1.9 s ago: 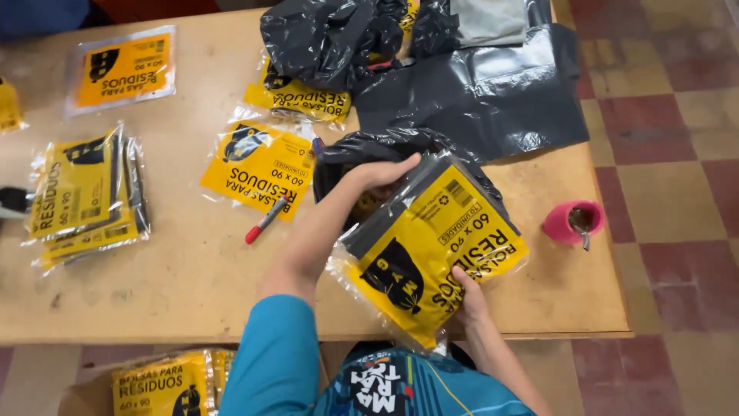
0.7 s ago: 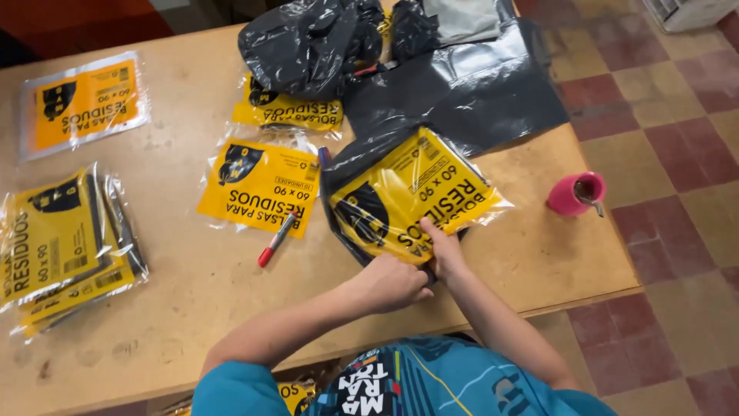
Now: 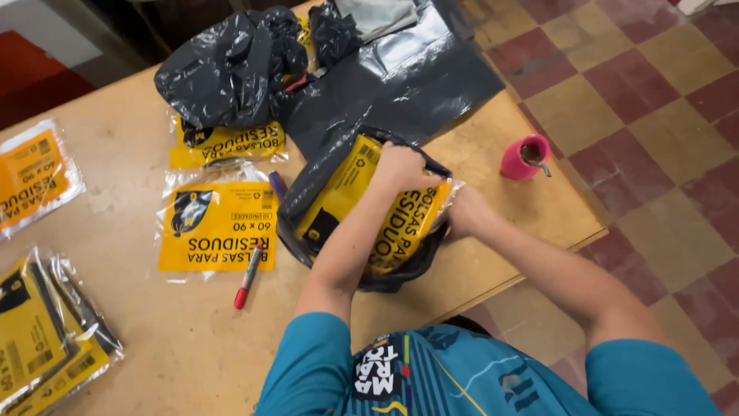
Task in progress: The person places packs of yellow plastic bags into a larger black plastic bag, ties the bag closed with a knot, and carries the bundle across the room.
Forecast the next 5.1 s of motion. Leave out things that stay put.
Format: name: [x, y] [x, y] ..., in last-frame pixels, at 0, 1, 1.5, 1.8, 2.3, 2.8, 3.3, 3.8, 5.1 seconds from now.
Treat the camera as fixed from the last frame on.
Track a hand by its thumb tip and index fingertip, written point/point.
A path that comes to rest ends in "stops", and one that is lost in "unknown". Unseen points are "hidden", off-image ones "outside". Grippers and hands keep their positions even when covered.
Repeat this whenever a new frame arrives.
stack of yellow bag packs: [372, 206] [333, 277] [333, 277] [333, 277] [369, 246] [367, 264] [351, 263] stops
large black plastic bag: [360, 210] [349, 215] [374, 258] [360, 273] [368, 261] [368, 258] [391, 241] [363, 247] [383, 267]
left hand: [441, 183]/[419, 176] [255, 153]/[264, 171] [238, 212]/[256, 220] [257, 272]/[263, 286] [394, 344]/[358, 331] [307, 320]/[305, 286] [274, 248]/[282, 241] [251, 213]/[259, 213] [355, 257]/[311, 172]
right hand: [432, 235]/[447, 215] [435, 204]/[428, 224] [445, 180]/[443, 202] [426, 197]/[404, 205] [368, 280]/[348, 231] [378, 262]/[367, 218] [434, 136]/[434, 127] [400, 124]/[397, 124] [464, 312]/[415, 225]

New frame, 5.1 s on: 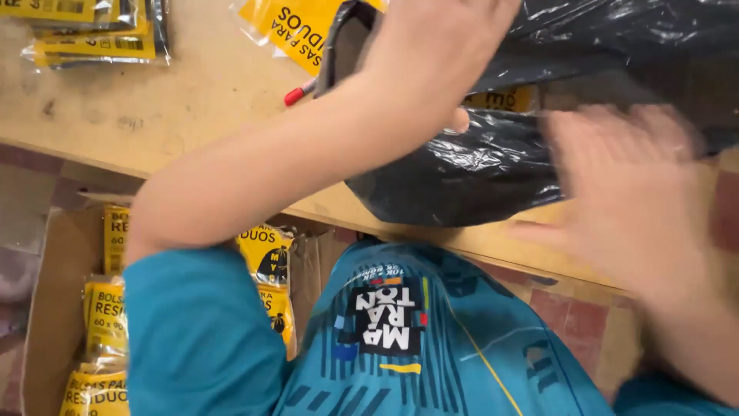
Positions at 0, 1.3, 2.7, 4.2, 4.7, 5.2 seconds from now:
large black plastic bag: [485, 133] [464, 127] [444, 130] [459, 136] [450, 133] [448, 128]
blue-handled screwdriver: [397, 11] [397, 11] [384, 17] [548, 186] [444, 104] [387, 59]
left hand: [449, 116]/outside [448, 160]/[452, 121] [440, 139]/[439, 147] [462, 139]/[440, 125] [436, 147]/[440, 133] [437, 149]/[449, 139]
right hand: [513, 232]/[553, 117] [471, 158]/[478, 164] [364, 27]/outside [514, 180]/[529, 153] [397, 41]/[384, 38] [440, 117]/[419, 91]

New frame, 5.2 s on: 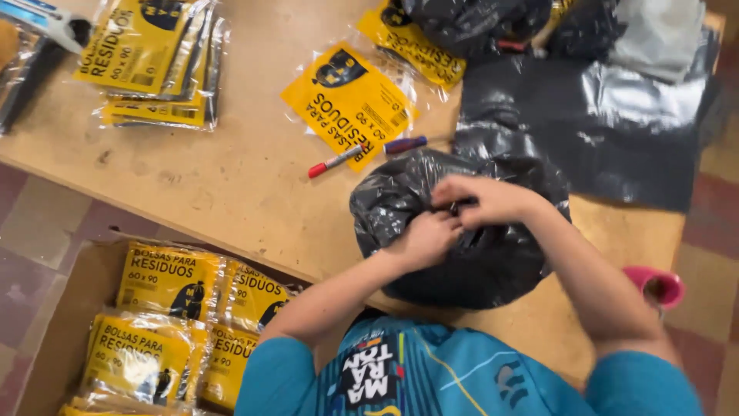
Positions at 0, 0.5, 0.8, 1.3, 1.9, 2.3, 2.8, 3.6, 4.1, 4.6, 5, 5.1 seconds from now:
large black plastic bag: [460, 225] [479, 233] [468, 229] [458, 227] [459, 216] [463, 203] [460, 218] [456, 233] [451, 234] [448, 231] [445, 232] [442, 232]
left hand: [448, 239]/[460, 232] [442, 232]/[451, 230] [451, 229]/[459, 225] [428, 229]/[428, 215] [443, 234]/[430, 227] [446, 219]/[430, 221] [447, 228]/[434, 221] [415, 218]/[420, 213] [417, 220]/[414, 217] [415, 220]/[400, 192] [408, 215]/[381, 182] [418, 220]/[390, 197]
right hand: [453, 221]/[435, 192] [527, 271]/[537, 226] [481, 246]/[479, 232] [481, 226]/[480, 224] [479, 229]/[486, 241] [490, 220]/[493, 233] [485, 229]/[490, 238] [497, 239]/[493, 232] [495, 236]/[493, 236] [495, 224]/[540, 214] [492, 238]/[511, 277] [495, 246]/[515, 291]

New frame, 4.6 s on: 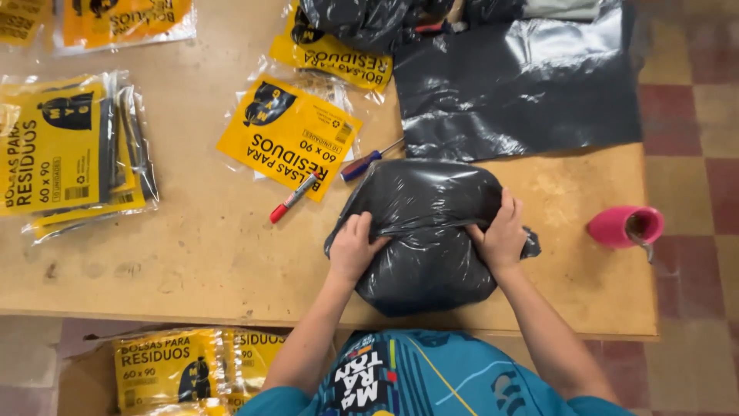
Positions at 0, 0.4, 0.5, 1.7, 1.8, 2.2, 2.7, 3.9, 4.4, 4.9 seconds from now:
large black plastic bag: [425, 236] [421, 239] [418, 240] [418, 281] [420, 281] [425, 292] [425, 301] [422, 291] stops
left hand: [390, 235]/[366, 213] [381, 235]/[344, 209] [391, 237]/[358, 220] [448, 280]/[445, 290] [433, 270]/[434, 280] [445, 315]/[433, 321] [422, 271]/[413, 265] [414, 288]/[422, 288] [444, 313]/[428, 316] [421, 298]/[418, 298]
right hand: [466, 216]/[506, 191] [467, 232]/[498, 260] [472, 239]/[506, 273] [369, 298]/[389, 316] [369, 304]/[393, 319] [375, 294]/[385, 310] [429, 295]/[442, 300] [430, 302]/[435, 279] [438, 272]/[429, 274] [434, 309]/[431, 291]

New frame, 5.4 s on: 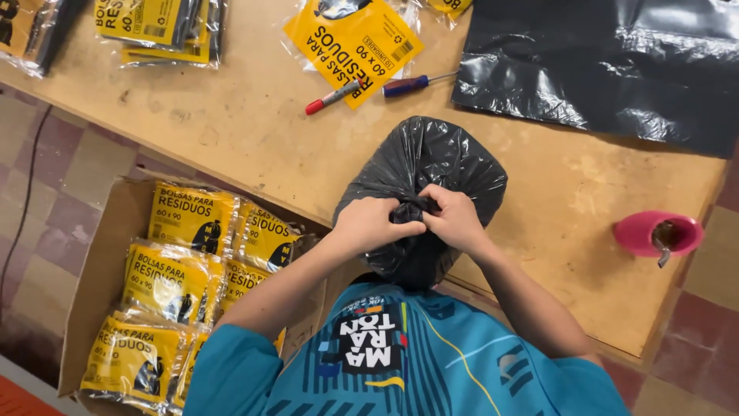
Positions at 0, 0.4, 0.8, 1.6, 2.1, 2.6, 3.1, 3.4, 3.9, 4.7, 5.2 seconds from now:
large black plastic bag: [420, 201] [417, 199] [409, 173] [379, 109] [381, 113] [384, 134] [384, 160] [387, 171] [384, 178] [387, 177] [411, 157]
left hand: [424, 224]/[398, 222] [408, 215]/[396, 230] [418, 194]/[401, 211] [370, 189]/[348, 190] [359, 190]/[338, 194] [358, 204]/[348, 202] [416, 169]/[406, 153] [394, 179]/[406, 171] [379, 188]/[384, 180] [378, 175]/[367, 158] [391, 143]/[381, 121]
right hand: [419, 214]/[418, 202] [429, 211]/[422, 199] [429, 197]/[449, 197] [407, 174]/[437, 173] [427, 168]/[451, 166] [440, 171]/[454, 184] [412, 188]/[404, 196] [406, 186]/[401, 194] [392, 194]/[395, 186] [418, 214]/[436, 225] [457, 194]/[479, 181]

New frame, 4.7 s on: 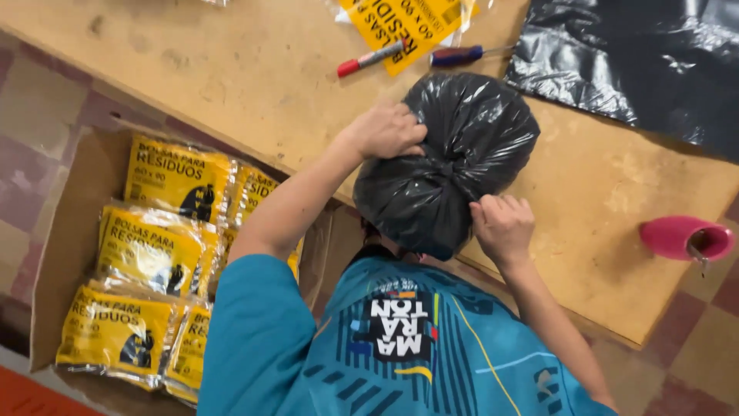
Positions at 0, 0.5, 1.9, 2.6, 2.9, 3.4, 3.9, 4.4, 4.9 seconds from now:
large black plastic bag: [447, 164] [480, 145] [479, 205] [488, 181] [485, 180] [493, 154] [490, 140] stops
red-capped marker: [373, 58] [373, 58] [526, 311] [431, 236] [433, 237] [476, 259] [519, 267] [495, 262] [430, 152]
left hand: [424, 157]/[413, 136] [465, 129]/[442, 98] [469, 328]/[443, 317] [488, 221]/[491, 211] [489, 219]/[473, 229] [486, 229]/[474, 227] [485, 302]/[486, 278] [465, 296]/[463, 275] [406, 182]/[397, 169]
right hand: [472, 206]/[488, 218] [512, 187]/[533, 174] [539, 325]/[529, 306] [433, 252]/[436, 241] [429, 251]/[437, 239] [465, 280]/[468, 266] [527, 297]/[532, 293] [500, 281]/[495, 285] [482, 232]/[487, 222]

